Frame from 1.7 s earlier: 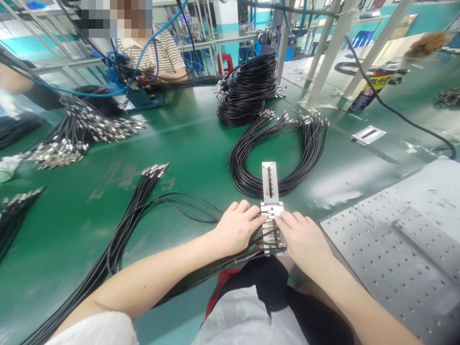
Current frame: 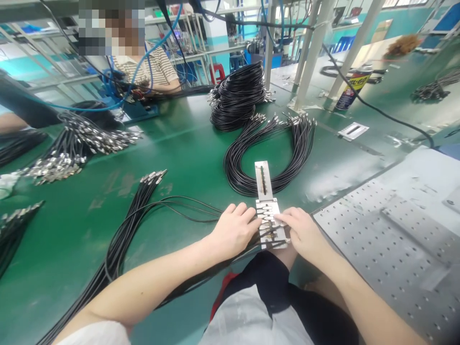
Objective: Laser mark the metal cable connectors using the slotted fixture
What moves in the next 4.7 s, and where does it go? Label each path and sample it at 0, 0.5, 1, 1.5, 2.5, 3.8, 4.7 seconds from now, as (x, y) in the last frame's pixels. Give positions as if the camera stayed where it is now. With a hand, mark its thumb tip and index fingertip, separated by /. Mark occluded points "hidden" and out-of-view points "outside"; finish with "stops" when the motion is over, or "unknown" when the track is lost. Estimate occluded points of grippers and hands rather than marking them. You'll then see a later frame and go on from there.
left hand: (256, 228)/(258, 222) (250, 228)/(250, 231) (247, 225)/(247, 230) (257, 233)/(264, 224) (245, 234)/(251, 232) (230, 237)/(232, 239) (253, 244)/(266, 236)
right hand: (294, 225)/(274, 217) (284, 225)/(274, 225) (291, 228)/(272, 225) (287, 231)/(273, 225) (294, 235)/(276, 230) (313, 253)/(289, 240) (288, 248)/(275, 233)

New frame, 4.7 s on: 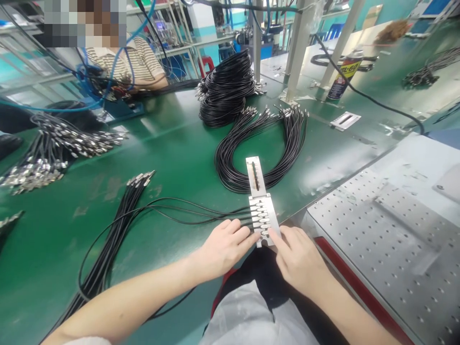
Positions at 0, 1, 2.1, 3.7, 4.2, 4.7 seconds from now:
hinged slotted metal fixture: (261, 207) (259, 201) (259, 202) (260, 199) stops
small bunch of black cables with metal connectors: (194, 214) (185, 210) (190, 209) (182, 252) (179, 253) (176, 255)
left hand: (247, 242)/(260, 233) (240, 217)/(236, 220) (255, 240)/(252, 240) (258, 230)/(277, 240) (260, 222)/(263, 232) (260, 223)/(259, 229)
right hand: (283, 244)/(269, 229) (272, 231)/(270, 208) (276, 235)/(274, 231) (275, 228)/(278, 220) unknown

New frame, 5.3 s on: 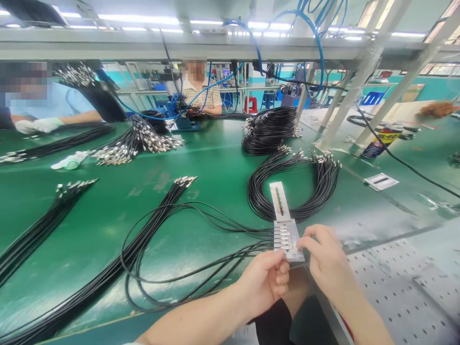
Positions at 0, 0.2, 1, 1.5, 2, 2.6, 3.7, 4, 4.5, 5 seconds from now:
small bunch of black cables with metal connectors: (203, 259) (204, 257) (208, 255) (208, 257) (207, 261) (219, 222) (228, 217) (235, 213) (230, 215) (228, 214)
left hand: (284, 250)/(281, 260) (285, 251)/(284, 259) (286, 258)/(289, 263) (288, 259)/(287, 269) (294, 290)/(294, 287) (265, 240)/(260, 242) (271, 245)/(268, 251) (269, 230)/(267, 238) (266, 236)/(270, 243) (268, 243)/(276, 241)

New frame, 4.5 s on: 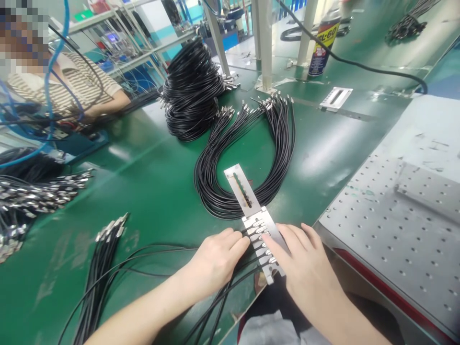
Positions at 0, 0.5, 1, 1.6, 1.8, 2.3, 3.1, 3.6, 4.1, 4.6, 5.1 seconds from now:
small bunch of black cables with metal connectors: (172, 261) (168, 262) (174, 258) (175, 261) (171, 265) (167, 269) (168, 272) (168, 264) (163, 272) (164, 275) (158, 283)
left hand: (238, 248)/(247, 250) (244, 254)/(253, 243) (244, 250)/(247, 254) (245, 249)/(250, 254) (245, 247)/(249, 253) (245, 241)/(245, 246) (246, 237)/(244, 242) (244, 238)/(249, 245) (260, 257)/(265, 236) (269, 263)/(266, 234) (250, 262)/(251, 259)
right hand: (291, 253)/(265, 237) (282, 250)/(265, 235) (281, 250)/(266, 235) (279, 248)/(266, 235) (277, 249)/(265, 235) (275, 243)/(267, 231) (277, 246)/(262, 231) (271, 241)/(261, 227) (283, 247)/(268, 231) (304, 244)/(275, 229) (302, 261)/(275, 242)

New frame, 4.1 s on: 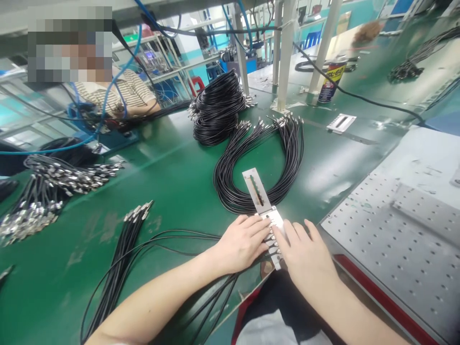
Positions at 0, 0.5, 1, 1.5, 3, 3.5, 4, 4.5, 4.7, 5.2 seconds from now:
left hand: (269, 244)/(273, 229) (276, 250)/(274, 227) (260, 248)/(260, 247) (258, 243)/(254, 253) (267, 259)/(265, 269) (266, 258)/(266, 267) (269, 258)/(266, 267) (272, 276)/(283, 260) (266, 271)/(269, 262) (267, 259)/(264, 269)
right hand: (288, 241)/(276, 227) (307, 240)/(282, 225) (304, 253)/(281, 235) (293, 253)/(280, 236) (300, 266)/(282, 249) (304, 267)/(285, 249) (296, 266)/(289, 248) (318, 265)/(291, 245) (321, 266)/(295, 247) (297, 253)/(287, 233)

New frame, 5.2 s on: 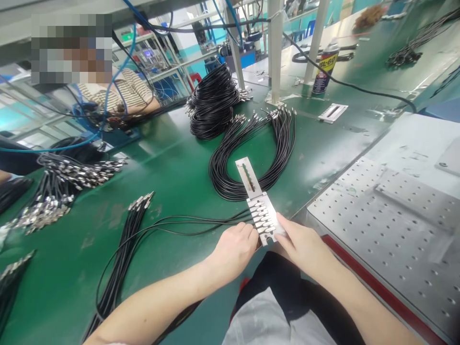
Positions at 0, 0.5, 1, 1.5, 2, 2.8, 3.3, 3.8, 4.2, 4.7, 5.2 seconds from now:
hinged slotted metal fixture: (260, 206) (258, 205) (259, 203) (258, 203) (258, 203) (262, 205) (263, 207) (267, 219) (264, 219) (268, 219) (373, 210)
small bunch of black cables with metal connectors: (188, 226) (189, 222) (192, 221) (192, 220) (187, 225) (190, 228) (193, 227) (189, 232) (185, 237) (192, 237) (317, 260)
left hand: (254, 238)/(251, 246) (249, 239)/(247, 246) (247, 240)/(250, 246) (249, 241)/(252, 247) (262, 245)/(263, 229) (271, 256)/(269, 223) (273, 260)/(273, 229) (263, 248)/(266, 232) (249, 215)/(254, 205) (255, 216)/(257, 207) (338, 199)/(349, 199)
right hand: (281, 231)/(274, 215) (275, 228)/(275, 214) (272, 226)/(274, 212) (272, 226)/(275, 212) (272, 226)/(275, 214) (261, 169)/(251, 156) (243, 169)/(236, 168) (273, 215)/(274, 216) (283, 234)/(277, 232) (265, 241)/(272, 236) (392, 240)/(395, 238)

